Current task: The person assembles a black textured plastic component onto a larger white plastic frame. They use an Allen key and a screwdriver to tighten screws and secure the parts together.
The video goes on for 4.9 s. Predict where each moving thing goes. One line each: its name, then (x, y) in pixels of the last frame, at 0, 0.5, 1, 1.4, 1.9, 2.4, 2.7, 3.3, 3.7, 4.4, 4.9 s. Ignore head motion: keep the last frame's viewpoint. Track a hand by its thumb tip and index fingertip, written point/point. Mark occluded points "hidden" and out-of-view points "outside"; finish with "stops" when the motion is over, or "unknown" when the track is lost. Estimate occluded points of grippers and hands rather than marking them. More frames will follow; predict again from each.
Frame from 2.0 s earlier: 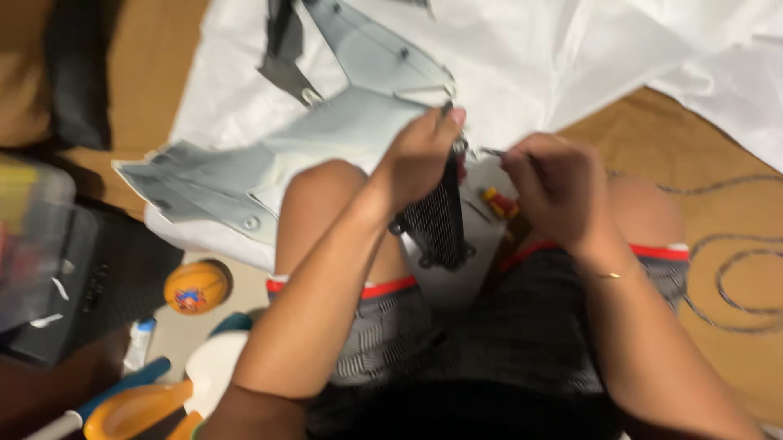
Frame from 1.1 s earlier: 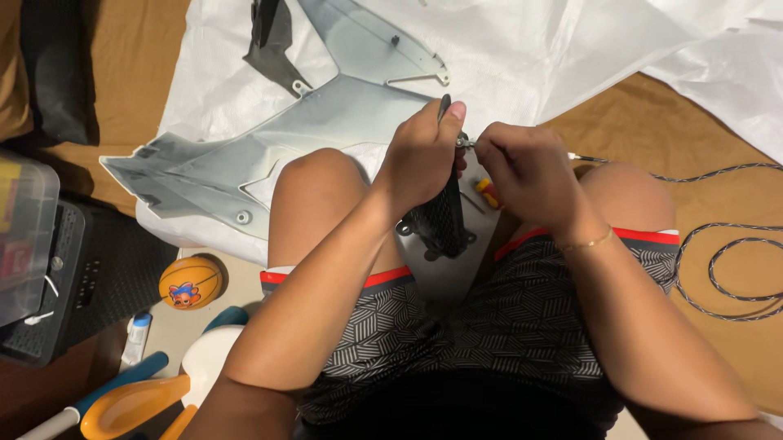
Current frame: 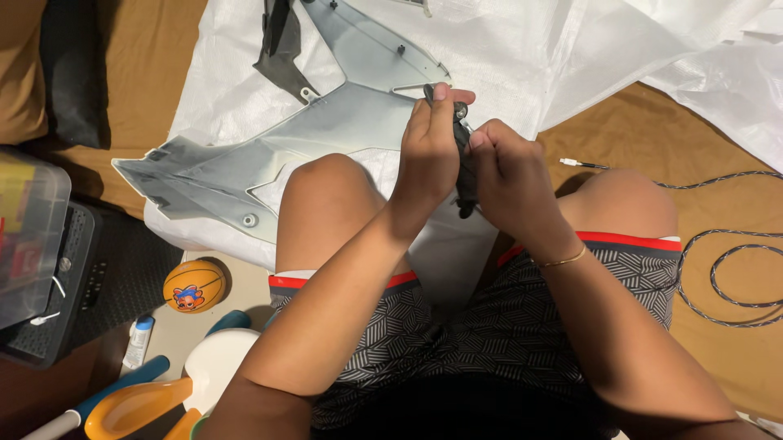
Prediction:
black triangular mesh panel: (464, 171) (467, 142) (470, 135) (480, 143) (458, 191) (439, 199) (432, 204) (433, 221) (429, 207) (454, 196) (459, 177)
metal screwdriver bit: (469, 130) (476, 120) (482, 121) (488, 121) (496, 122) (481, 128) (479, 134) (472, 138) (468, 141) (459, 138) (461, 123)
small silver screw: (460, 110) (469, 105) (472, 97) (488, 100) (455, 119) (460, 131) (462, 140) (462, 147) (440, 139) (460, 128) (455, 112)
left hand: (436, 89)/(468, 102) (454, 97)/(469, 114) (454, 96)/(466, 112) (469, 98)/(474, 109) (437, 103)/(453, 109) (456, 104)/(462, 132) (461, 108)/(461, 139) (459, 123)/(465, 152) (435, 109)/(445, 140) (450, 99)/(453, 127) (439, 89)/(445, 116)
right hand: (479, 133)/(477, 152) (482, 129)/(484, 148) (489, 116)/(491, 127) (502, 115)/(497, 138) (501, 129)/(504, 139) (492, 127)/(504, 135) (487, 134)/(496, 137) (470, 153)/(476, 160) (478, 143)/(482, 150) (463, 139)/(474, 149) (469, 123)/(473, 141)

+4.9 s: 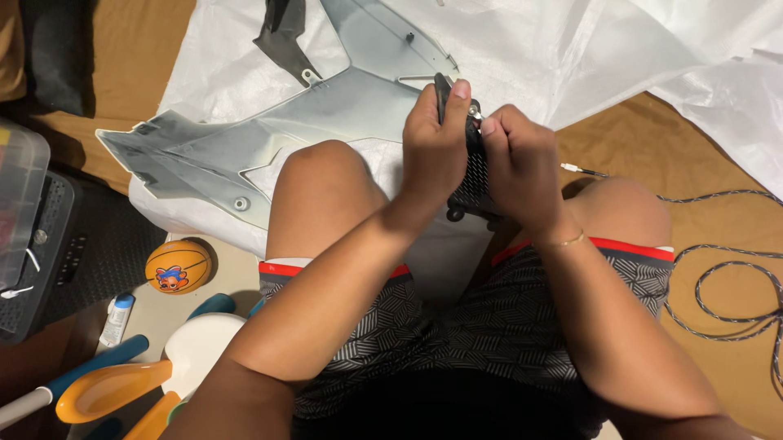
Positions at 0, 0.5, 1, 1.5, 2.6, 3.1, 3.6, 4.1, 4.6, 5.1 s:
black triangular mesh panel: (472, 175) (476, 189) (385, 168) (365, 164) (427, 158) (409, 137) (414, 143) (423, 162) (392, 135) (422, 148)
metal screwdriver bit: (480, 120) (484, 124) (488, 126) hidden (493, 155) stops
small silver screw: (473, 109) (495, 93) (469, 97) (452, 99) (472, 105) (474, 108) (478, 128) (467, 115) (460, 108) (466, 116)
left hand: (461, 84)/(463, 112) (473, 100)/(479, 129) (353, 76)/(366, 104) (325, 65)/(343, 95) (462, 121)/(460, 109) (461, 122)/(454, 116) (460, 132)/(455, 143) (443, 123)/(451, 117) (445, 126)/(441, 106) (462, 131)/(456, 107)
right hand: (488, 121)/(489, 139) (559, 129)/(545, 149) (497, 134)/(501, 133) (447, 108)/(447, 98) (458, 106)/(479, 96) (463, 109)/(484, 102) (461, 118)/(477, 110) (463, 112)/(476, 100) (471, 105)/(477, 96) (475, 113)/(479, 117)

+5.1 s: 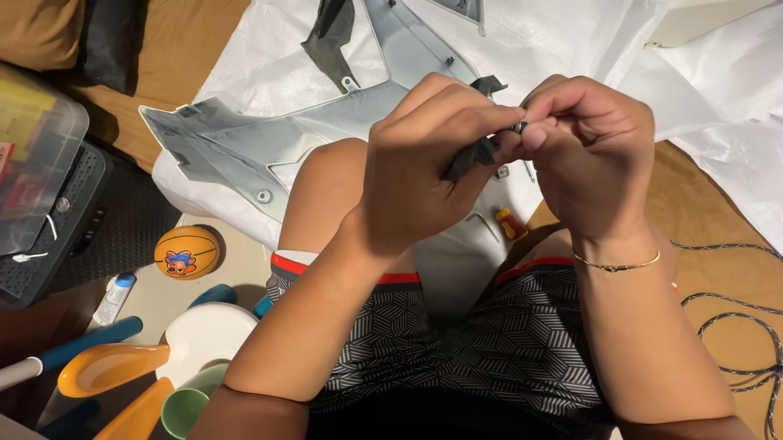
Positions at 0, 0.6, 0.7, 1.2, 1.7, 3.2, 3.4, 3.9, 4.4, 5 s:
black triangular mesh panel: (475, 153) (459, 138) (460, 157) (478, 191) (488, 189) (465, 102) (470, 92) (497, 61) (495, 54) (486, 8)
small silver screw: (520, 126) (500, 117) (505, 116) (530, 113) (492, 107) hidden hidden hidden hidden hidden
left hand: (517, 141)/(518, 116) (497, 130)/(490, 126) (495, 131)/(492, 128) (463, 130)/(474, 118) (476, 124)/(486, 115) (422, 42)/(435, 28) (420, 41)/(417, 26) (429, 32)/(432, 43) (445, 41)/(451, 44) (466, 25)/(467, 34)
right hand: (528, 124)/(531, 129) (505, 121)/(506, 104) (500, 123)/(499, 113) (525, 120)/(540, 107) (494, 107)/(503, 104) (506, 162)/(517, 105) (508, 140)/(512, 103) (548, 80)/(536, 98) (551, 100)/(593, 16) outside/(522, 15)

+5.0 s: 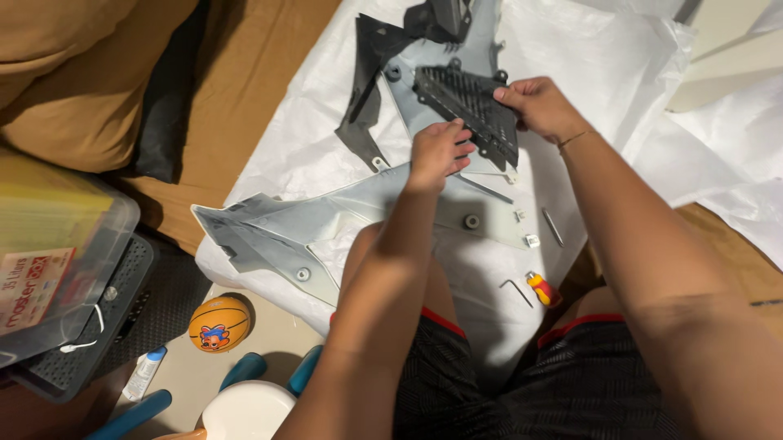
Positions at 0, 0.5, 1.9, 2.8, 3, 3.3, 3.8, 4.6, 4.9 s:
black triangular mesh panel: (472, 108) (460, 95) (461, 93) (454, 89) stops
left hand: (458, 121)/(460, 127) (463, 119)/(459, 121) (481, 137)/(467, 139) (467, 137)/(474, 124) (467, 135)/(475, 118) (466, 137)/(474, 116) (471, 144)/(470, 125) stops
right hand: (493, 91)/(503, 111) (479, 86)/(494, 105) (490, 102)/(498, 108) (527, 96)/(513, 99) (516, 93)/(504, 80) (495, 100)/(482, 77) (483, 112)/(485, 111) (478, 131)/(480, 128) (477, 128)/(476, 124)

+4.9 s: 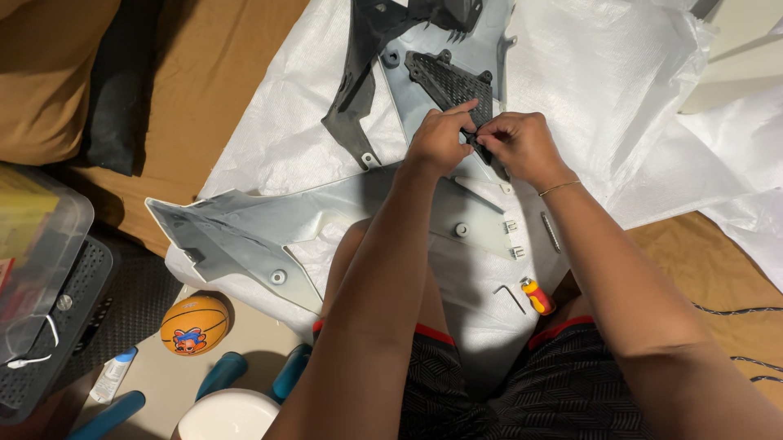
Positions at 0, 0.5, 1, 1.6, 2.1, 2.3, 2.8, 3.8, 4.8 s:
black triangular mesh panel: (455, 87) (455, 85) (453, 85) (453, 86) (455, 93) (459, 93) (470, 97) stops
L-shaped Allen key: (511, 296) (511, 296) (511, 296) (511, 296) (511, 296) (511, 296) (515, 295) (503, 140) (504, 134)
left hand: (470, 152)/(469, 133) (468, 152)/(468, 134) (471, 152)/(468, 135) (469, 153)/(468, 137) (470, 154)/(467, 138) (471, 152)/(470, 138) (477, 142)/(478, 140) (482, 144)/(477, 143) (486, 151)/(479, 140)
right hand: (480, 138)/(479, 134) (478, 141)/(479, 136) (478, 142)/(479, 139) (473, 139)/(482, 145) (540, 125)/(546, 138) (565, 208)/(570, 203) (517, 302)/(537, 285) (515, 125)/(514, 127) (516, 120)/(519, 128)

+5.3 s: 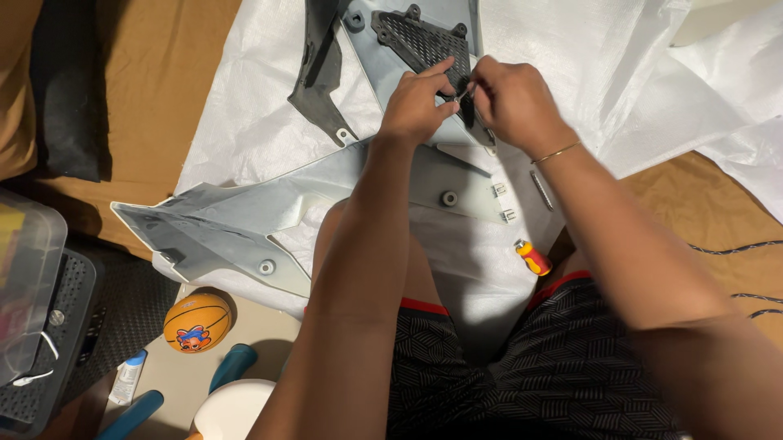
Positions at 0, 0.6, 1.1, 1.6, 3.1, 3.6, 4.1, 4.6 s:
right hand: (478, 87)/(481, 82) (467, 92)/(457, 84) (473, 95)/(461, 82) (462, 101)/(469, 98) (470, 106)/(477, 97) (467, 101)/(478, 105) (481, 95)/(478, 86) (477, 103)/(482, 110)

